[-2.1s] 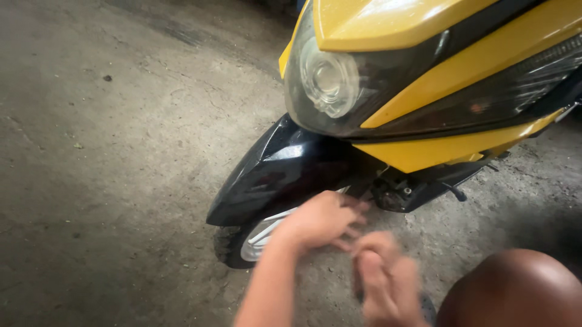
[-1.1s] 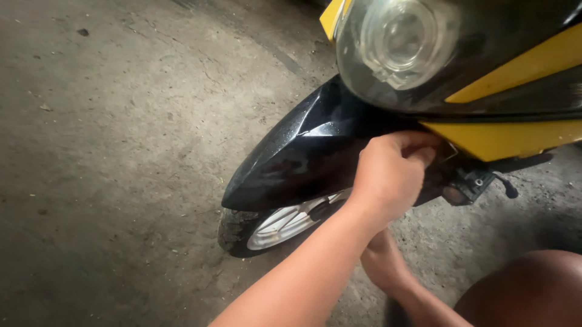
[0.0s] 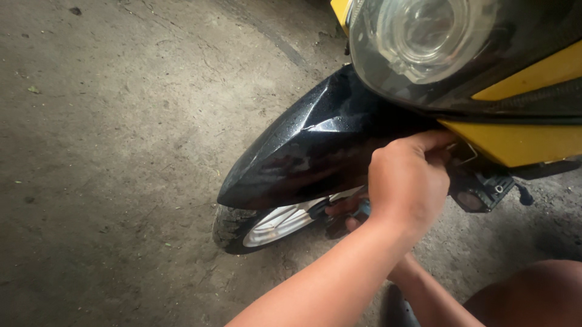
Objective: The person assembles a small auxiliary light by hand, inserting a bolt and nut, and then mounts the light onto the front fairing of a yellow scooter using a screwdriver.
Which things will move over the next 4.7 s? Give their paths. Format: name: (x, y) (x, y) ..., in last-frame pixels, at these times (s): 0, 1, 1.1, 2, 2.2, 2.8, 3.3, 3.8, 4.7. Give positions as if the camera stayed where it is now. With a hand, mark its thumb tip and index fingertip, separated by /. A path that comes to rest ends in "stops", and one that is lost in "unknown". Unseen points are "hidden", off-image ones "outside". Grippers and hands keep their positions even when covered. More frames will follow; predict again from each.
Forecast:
screwdriver with blue and black handle: (363, 209) (362, 207) (360, 208) (358, 212) (357, 216) (359, 215) (357, 203) (348, 201) (358, 206)
left hand: (439, 149)/(456, 134) (436, 152)/(453, 139) (437, 151)/(451, 138) (442, 157)/(450, 150) (446, 156)/(458, 146) (443, 167)/(459, 148) (446, 161)/(458, 143) (432, 164)/(448, 146) (433, 160)/(442, 142)

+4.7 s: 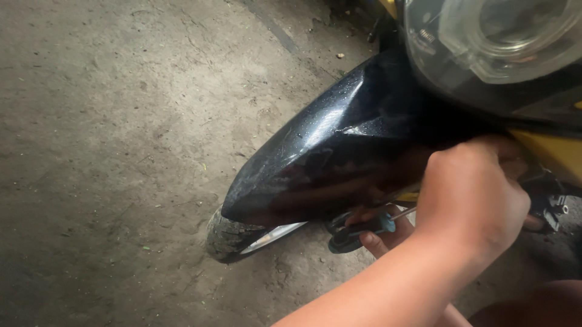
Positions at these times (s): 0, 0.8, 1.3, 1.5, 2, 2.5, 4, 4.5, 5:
screwdriver with blue and black handle: (392, 219) (393, 220) (390, 223) (387, 221) (386, 232) (386, 245) hidden hidden hidden
left hand: (507, 176)/(516, 156) (506, 172)/(524, 154) (502, 175)/(521, 148) (496, 177)/(518, 149) (499, 170)/(524, 149) (507, 166)/(520, 145) (563, 228)/(525, 130) (557, 229)/(529, 143) (550, 167)/(522, 143)
right hand: (367, 234)/(368, 223) (354, 237)/(356, 226) (353, 236)/(354, 224) (350, 235)/(349, 223) (386, 207)/(386, 196) (392, 209)/(377, 212) (427, 196)/(395, 207) (420, 191)/(395, 193) (419, 191)/(400, 182)

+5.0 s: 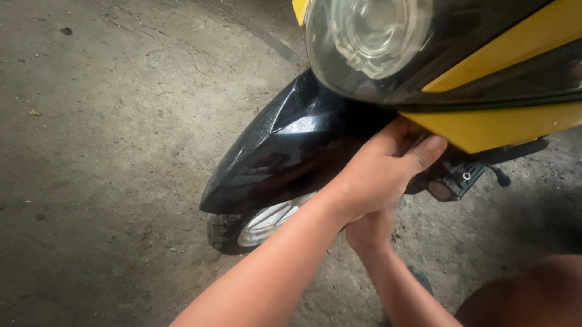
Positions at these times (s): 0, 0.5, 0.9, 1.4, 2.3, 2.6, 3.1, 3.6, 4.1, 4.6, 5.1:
screwdriver with blue and black handle: hidden hidden hidden (350, 219) (409, 236) (522, 238) (509, 213) (511, 211) (511, 206) (510, 202) (521, 211)
small black auxiliary light: (454, 182) (454, 182) (454, 182) (454, 182) (454, 182) (465, 180) (464, 181) (467, 182) (466, 180) (465, 179) (469, 183)
left hand: (441, 138)/(437, 120) (432, 149)/(440, 121) (434, 155)/(438, 125) (431, 154)/(435, 124) (445, 167)/(438, 131) (450, 167)/(445, 145) (441, 156)/(445, 163) (442, 156)/(445, 158) (443, 153)/(446, 157) (442, 151)/(443, 143) (452, 157)/(466, 157)
right hand: (374, 174)/(360, 169) (369, 175)/(363, 159) (377, 172)/(368, 155) (374, 172)/(366, 155) (406, 216)/(388, 226) (468, 211)/(512, 182) (450, 191)/(461, 178) (451, 192)/(457, 182) (453, 188)/(458, 177) (454, 183)/(460, 173) (462, 190)/(465, 179)

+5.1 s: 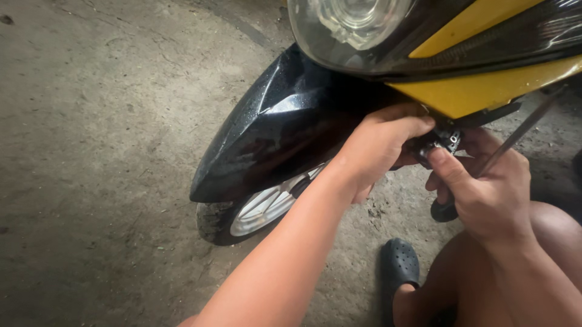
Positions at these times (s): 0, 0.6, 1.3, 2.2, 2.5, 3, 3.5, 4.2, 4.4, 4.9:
screwdriver with blue and black handle: (486, 165) (483, 159) (485, 158) (432, 191) (404, 195) (409, 203) (474, 186) (462, 179) (463, 178) (454, 193)
small black auxiliary light: (440, 144) (436, 143) (438, 142) (452, 135) (452, 135) (452, 135) (452, 135) (442, 138) (441, 139) (441, 143)
left hand: (424, 122)/(437, 121) (425, 117)/(438, 120) (426, 116)/(439, 118) (404, 155)/(401, 128) (399, 163)/(402, 125) (399, 146)/(401, 112) (397, 137)/(401, 110) (403, 138)/(415, 107) (401, 142)/(412, 108) (403, 128)/(412, 105)
right hand: (434, 152)/(437, 142) (431, 150)/(433, 140) (436, 148)/(433, 142) (403, 184)/(410, 175) (382, 193)/(389, 191) (385, 194)/(389, 192) (452, 168)/(473, 152) (431, 160)/(442, 131) (431, 159)/(441, 131) (432, 172)/(453, 161)

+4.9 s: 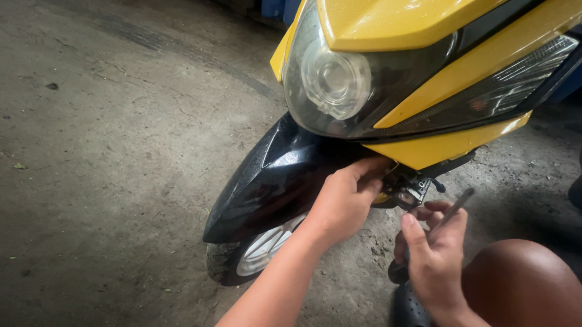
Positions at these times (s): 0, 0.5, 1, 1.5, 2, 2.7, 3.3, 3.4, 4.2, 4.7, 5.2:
screwdriver with blue and black handle: (430, 236) (433, 234) (458, 230) (457, 225) (442, 222) (450, 209) (446, 207) (447, 205) (451, 207) (458, 216) (464, 226)
left hand: (378, 181)/(385, 160) (378, 181)/(383, 161) (376, 201)/(379, 173) (372, 197)/(372, 175) (389, 190)/(386, 167) (404, 172)/(409, 167) (402, 171)/(408, 172) (402, 170)/(408, 172) (399, 170)/(401, 164) (393, 176)/(399, 162) (390, 173)/(392, 161)
right hand: (408, 218)/(427, 207) (411, 217)/(426, 208) (441, 208)/(456, 201) (431, 204)/(439, 186) (408, 208)/(416, 184) (412, 194)/(409, 189) (412, 192)/(405, 182) (411, 193)/(405, 180) (413, 193)/(410, 186) (416, 203)/(428, 180) (424, 207)/(457, 193)

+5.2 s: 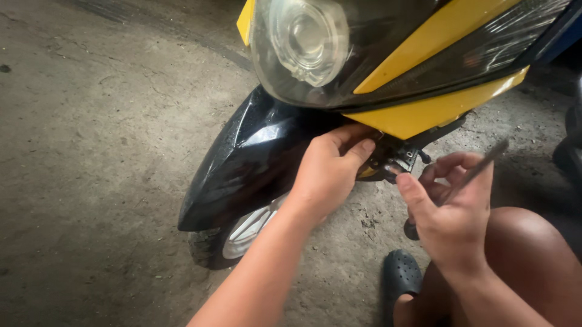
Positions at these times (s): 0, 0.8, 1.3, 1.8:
screwdriver with blue and black handle: (449, 194) (355, 228) (310, 204) (309, 208)
left hand: (372, 143)/(374, 130) (345, 210)/(354, 210) (295, 159)/(302, 161) (318, 156)/(312, 164)
right hand: (407, 176)/(442, 160) (326, 241)/(321, 214) (337, 208)/(336, 199) (430, 177)/(441, 167)

